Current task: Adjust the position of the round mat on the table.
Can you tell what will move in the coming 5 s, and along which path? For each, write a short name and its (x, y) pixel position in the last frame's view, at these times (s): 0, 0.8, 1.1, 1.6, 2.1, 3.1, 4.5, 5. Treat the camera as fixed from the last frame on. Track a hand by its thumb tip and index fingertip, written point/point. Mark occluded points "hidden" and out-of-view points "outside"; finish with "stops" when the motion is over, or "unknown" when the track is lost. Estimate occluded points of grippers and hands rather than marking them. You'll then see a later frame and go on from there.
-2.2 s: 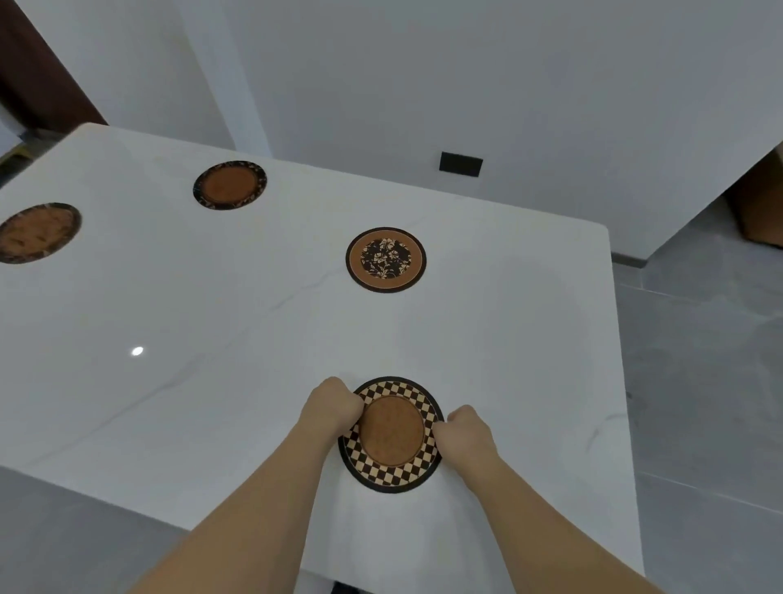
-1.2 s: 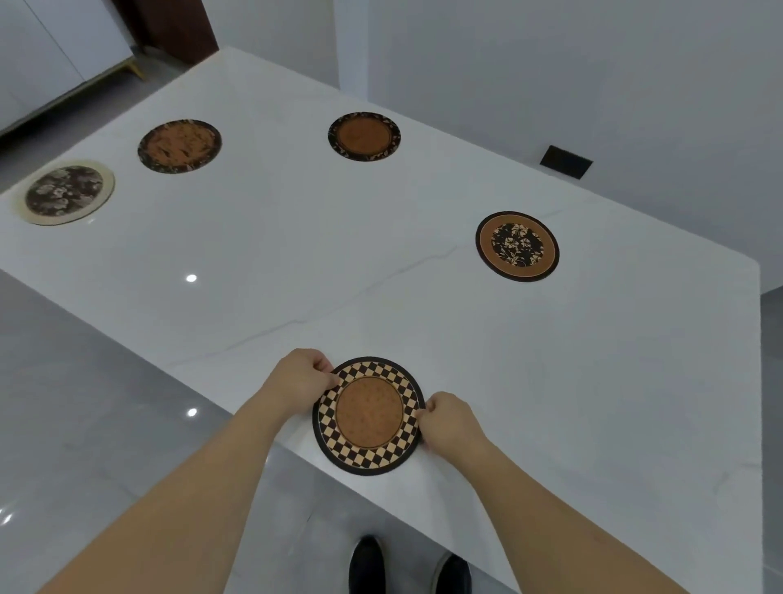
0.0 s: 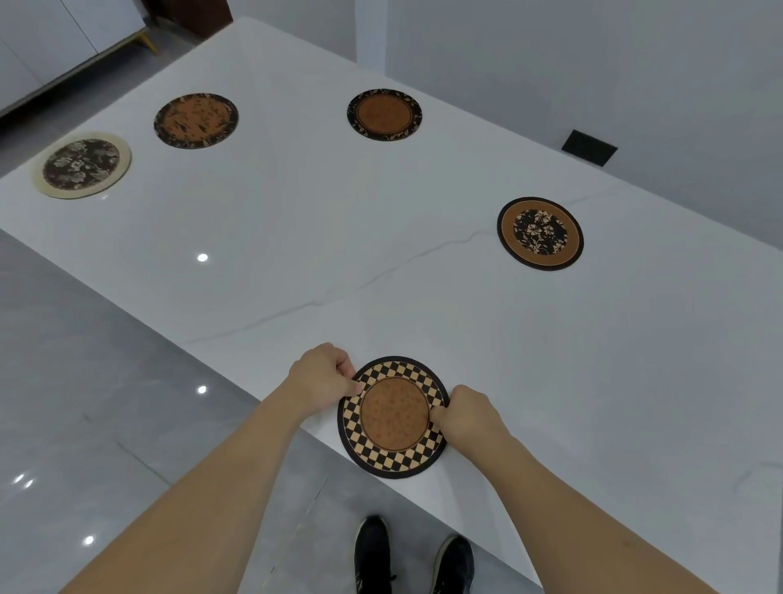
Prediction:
cream-rimmed dark floral round mat: (82, 165) (82, 165) (82, 165) (82, 165) (82, 165) (82, 165) (135, 224) (228, 304)
left hand: (361, 388)/(350, 384) (337, 372)/(329, 347) (136, 391)/(89, 346) unknown
right hand: (439, 408)/(450, 415) (436, 379)/(440, 337) (304, 377)/(289, 274) unknown

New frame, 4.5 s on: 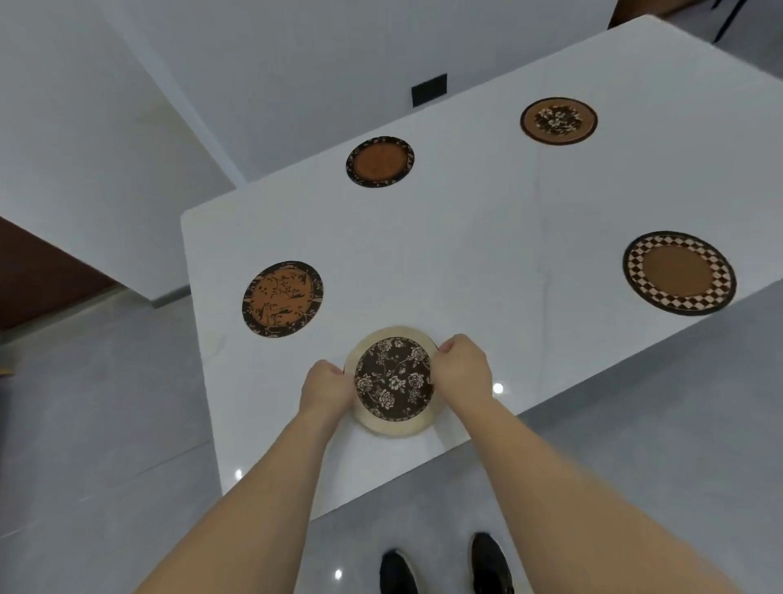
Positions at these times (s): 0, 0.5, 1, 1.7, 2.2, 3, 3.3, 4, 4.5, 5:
cream-rimmed dark floral round mat: (394, 381) (507, 349) (497, 358) (497, 360) (497, 361) (497, 362) (497, 362) (497, 362) (495, 363) (480, 358)
left hand: (346, 381)/(341, 377) (463, 349)/(461, 351) (452, 354)/(450, 354) (447, 360)/(447, 357) (447, 361)/(446, 359) (448, 364)/(447, 361) (447, 364)/(445, 361) (448, 362)/(444, 360) (445, 361)/(443, 359) (365, 364)/(351, 360)
right hand: (447, 358)/(439, 358) (554, 328)/(551, 329) (544, 331)/(543, 336) (544, 334)/(544, 339) (543, 333)/(543, 339) (542, 332)/(538, 337) (544, 332)/(542, 338) (541, 337)/(545, 339) (538, 338)/(538, 330) (489, 336)/(476, 305)

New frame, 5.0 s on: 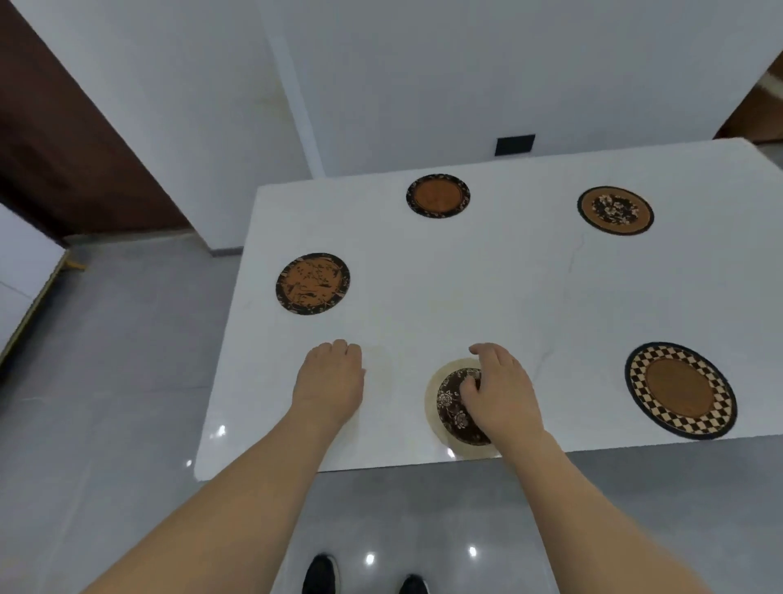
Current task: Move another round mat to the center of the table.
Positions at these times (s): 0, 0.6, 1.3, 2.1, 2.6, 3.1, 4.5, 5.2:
brown round mat with branch pattern: (312, 283) (312, 283) (312, 283) (312, 283) (312, 283) (312, 283) (288, 293) (277, 298)
left hand: (361, 360)/(352, 353) outside outside outside outside/(3, 90) (211, 160)/(223, 160) (276, 260)/(265, 260) (264, 264)/(253, 266)
right hand: (473, 377)/(473, 347) (32, 369)/(38, 319) outside outside (70, 118)/(91, 104) (246, 210)/(268, 212) (292, 320)/(286, 321) (279, 323)/(268, 325)

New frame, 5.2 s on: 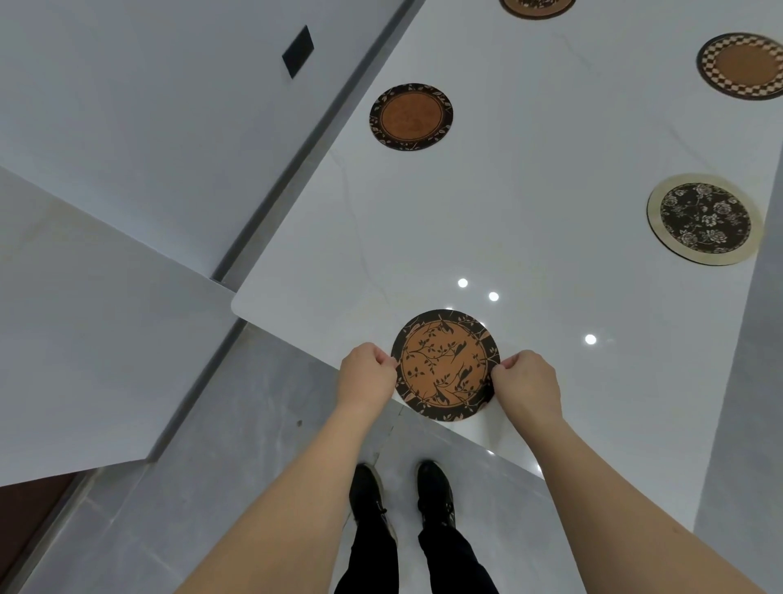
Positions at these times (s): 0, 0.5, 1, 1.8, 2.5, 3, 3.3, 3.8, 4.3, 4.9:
brown round mat with branch pattern: (445, 365) (435, 345) stops
left hand: (389, 358)/(390, 372) (319, 350)/(312, 338) outside outside outside (42, 47)/(62, 39) outside outside outside (433, 82)/(435, 89)
right hand: (505, 372)/(497, 388) (435, 339)/(436, 316) outside outside outside/(22, 136) (123, 95)/(154, 80) (194, 35)/(225, 22) (323, 18)/(325, 17) (386, 67)/(414, 91) (399, 130)/(396, 114)

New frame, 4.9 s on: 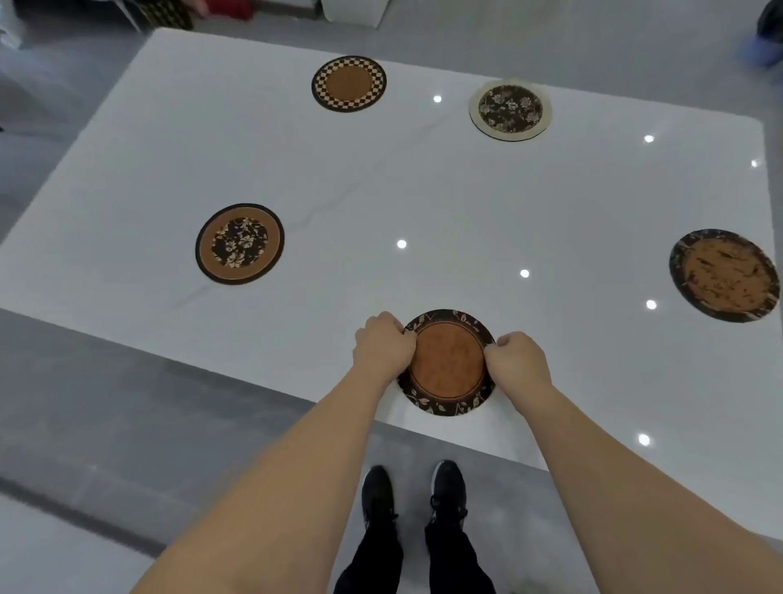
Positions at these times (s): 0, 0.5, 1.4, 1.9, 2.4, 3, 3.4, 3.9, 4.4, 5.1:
plain brown round mat with dark leafy border: (445, 361) (445, 376) (453, 385) (454, 371) stops
brown round mat with black floral center: (240, 242) (240, 242) (240, 242) (240, 242) (240, 242) (251, 240) (290, 245) (272, 280) (257, 310) (249, 328)
left hand: (408, 333)/(401, 335) (394, 340)/(397, 347) (397, 351)/(398, 362) (265, 321)/(266, 303) (153, 287)/(151, 267) (209, 217)/(221, 211) (242, 224)/(257, 214) (217, 256)/(237, 247) (199, 287)/(222, 278) (191, 303)/(214, 295)
right hand: (498, 360)/(504, 358) (501, 373)/(494, 378) (508, 374)/(504, 382) (367, 329)/(366, 293) (246, 281)/(261, 251) (271, 229)/(268, 230) (316, 238)/(309, 241) (301, 270)/(299, 270) (286, 301)/(283, 303) (279, 320)/(272, 322)

